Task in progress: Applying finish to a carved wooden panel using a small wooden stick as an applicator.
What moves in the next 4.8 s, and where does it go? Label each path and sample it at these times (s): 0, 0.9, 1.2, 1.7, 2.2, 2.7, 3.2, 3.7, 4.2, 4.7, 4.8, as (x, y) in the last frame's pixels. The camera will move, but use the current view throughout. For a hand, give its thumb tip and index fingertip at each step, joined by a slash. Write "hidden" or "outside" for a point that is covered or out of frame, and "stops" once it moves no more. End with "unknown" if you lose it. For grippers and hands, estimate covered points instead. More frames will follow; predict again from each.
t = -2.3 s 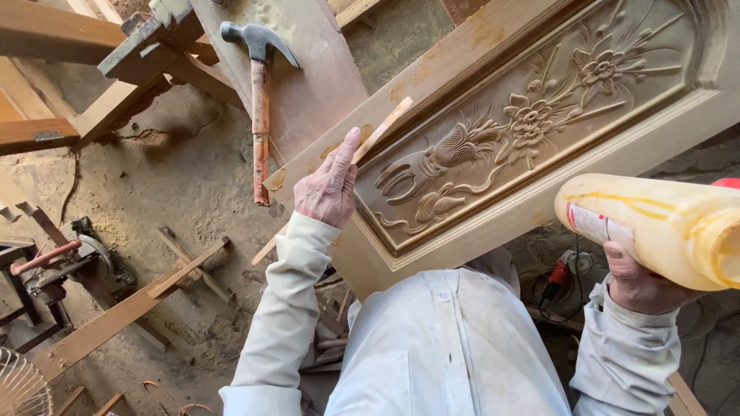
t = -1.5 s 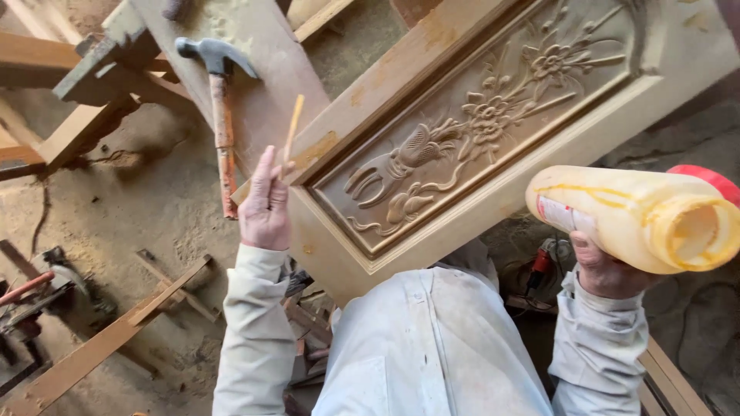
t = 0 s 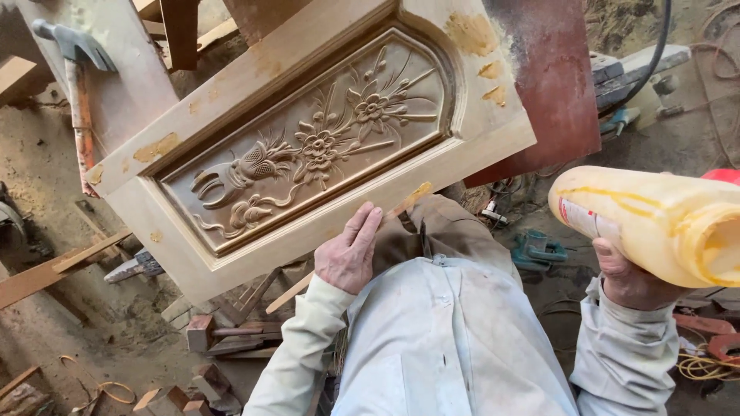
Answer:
thin wooden applicator stick: (350, 246) (431, 177) (423, 171) (431, 159) (361, 161) (355, 168) (365, 165) (360, 170) (360, 171) (374, 158) (367, 163)
plastic bottle of yellow finish: (647, 222) (696, 216) (732, 220) (719, 226) (722, 221) (722, 217) (723, 211) (719, 210) (713, 212) (710, 203) (711, 199)
red bottle cap: (723, 177) outside outside outside outside outside outside outside outside outside outside
left hand: (370, 235)/(377, 215) (467, 176)/(498, 151) (455, 167)/(500, 143) (471, 169)/(500, 134) (392, 164)/(437, 136) (394, 169)/(433, 136) (388, 168)/(430, 136) (400, 165)/(441, 134) (402, 163)/(439, 136) (415, 156)/(455, 126) (412, 156)/(450, 129)
right hand: (601, 234)/(711, 200) (634, 232)/outside (691, 226)/outside (674, 244)/outside (670, 243)/outside (661, 242)/outside (656, 242)/outside (659, 225)/outside (660, 217)/outside (648, 205)/outside (654, 202)/outside

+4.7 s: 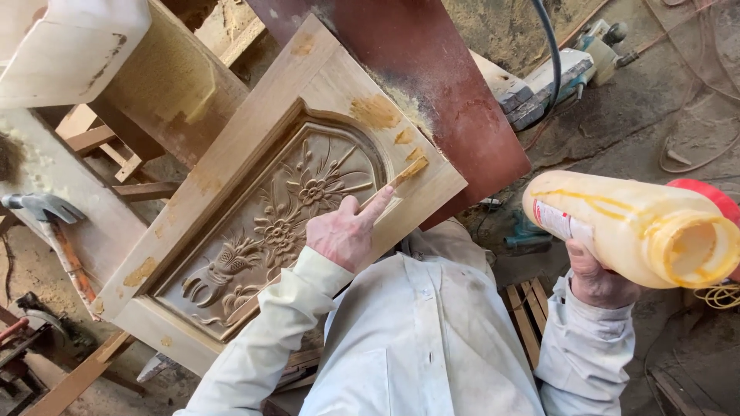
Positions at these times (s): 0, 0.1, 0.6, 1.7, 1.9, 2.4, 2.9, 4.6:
thin wooden applicator stick: (327, 242) (322, 247) (317, 248) (308, 211) (315, 198) (288, 210) (284, 213) (300, 206)
plastic bottle of yellow finish: (627, 226) (627, 222) (613, 211) (566, 177) (553, 166) (551, 166) (552, 164) (559, 162)
red bottle cap: (705, 194) (707, 190) (687, 176) (633, 136) (617, 127) (614, 128) (616, 124) (609, 114)
left hand: (365, 225)/(391, 191) (363, 226)/(388, 194) (356, 222)/(379, 189) (336, 196)/(355, 161) (329, 178)/(349, 140) (324, 182)/(348, 151) (320, 189)/(344, 151) (327, 185)/(351, 144)
right hand: (579, 230)/(687, 209) (583, 227)/(692, 207) (580, 218)/(682, 195) (522, 201)/(596, 150) (508, 195)/(572, 133) (506, 190)/(567, 128) (507, 190)/(568, 127) (525, 183)/(595, 127)

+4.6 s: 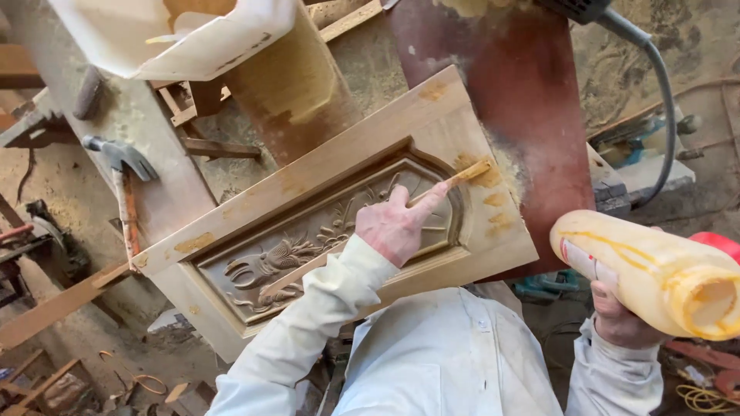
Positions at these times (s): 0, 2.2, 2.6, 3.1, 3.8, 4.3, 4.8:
thin wooden applicator stick: (376, 229) (292, 291) outside outside outside outside outside
plastic bottle of yellow finish: (645, 269) (603, 280) outside outside outside outside outside
red bottle cap: (717, 245) (685, 279) outside outside outside hidden hidden
left hand: (405, 215)/(445, 186) (299, 295)/(288, 264) outside outside outside outside outside
right hand: (599, 273)/(699, 254) (624, 309)/(649, 269) outside outside outside outside outside/(514, 415)

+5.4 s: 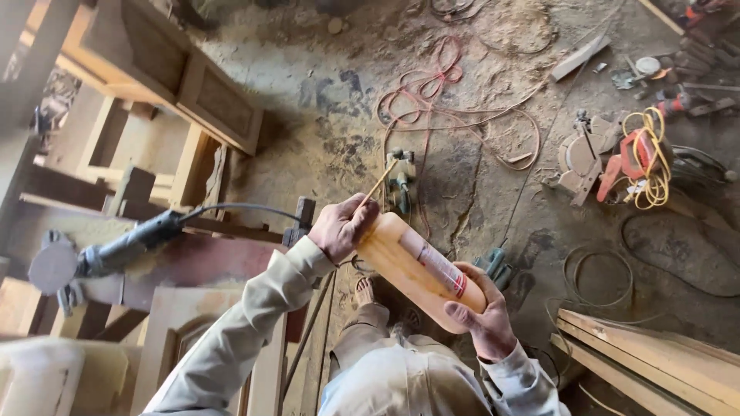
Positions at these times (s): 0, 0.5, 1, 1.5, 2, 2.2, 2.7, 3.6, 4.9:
thin wooden applicator stick: (361, 208) (364, 178) (351, 165) (325, 216) (335, 147) (328, 148) (356, 126) outside outside
plastic bottle of yellow finish: (421, 272) (428, 239) (438, 224) (425, 222) (418, 206) (411, 210) (414, 178) (502, 5) outside
left hand: (373, 204)/(371, 219) (379, 174)/(373, 193) (370, 156)/(378, 165) (371, 174)/(371, 196) (347, 136)/(352, 157) (341, 134)/(352, 145) (361, 122)/(364, 145) outside outside
right hand: (452, 304)/(456, 267) (443, 280)/(476, 236) (470, 245)/(477, 218) (436, 254)/(454, 234) (432, 231)/(453, 194) (439, 209)/(439, 198) (418, 203)/(452, 164) outside outside

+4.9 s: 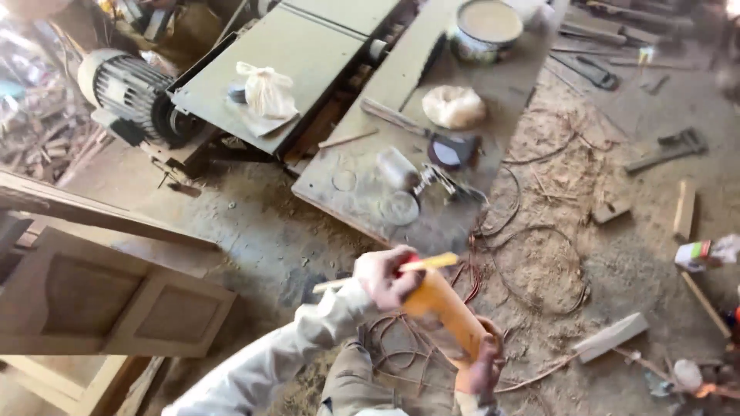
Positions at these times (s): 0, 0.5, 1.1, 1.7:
thin wooden applicator stick: (387, 273) (383, 184) (377, 72) (361, 118)
plastic bottle of yellow finish: (443, 318) (406, 257) (409, 100) (410, 125)
red bottle cap: (410, 261) (404, 205) (410, 79) (413, 107)
left hand: (415, 272)/(421, 265) (409, 204)/(402, 185) (426, 82)/(407, 68) (360, 125)/(361, 129)
right hand: (489, 335)/(480, 321) (444, 251)/(420, 254) (494, 323)/(479, 318) (493, 336)/(482, 336)

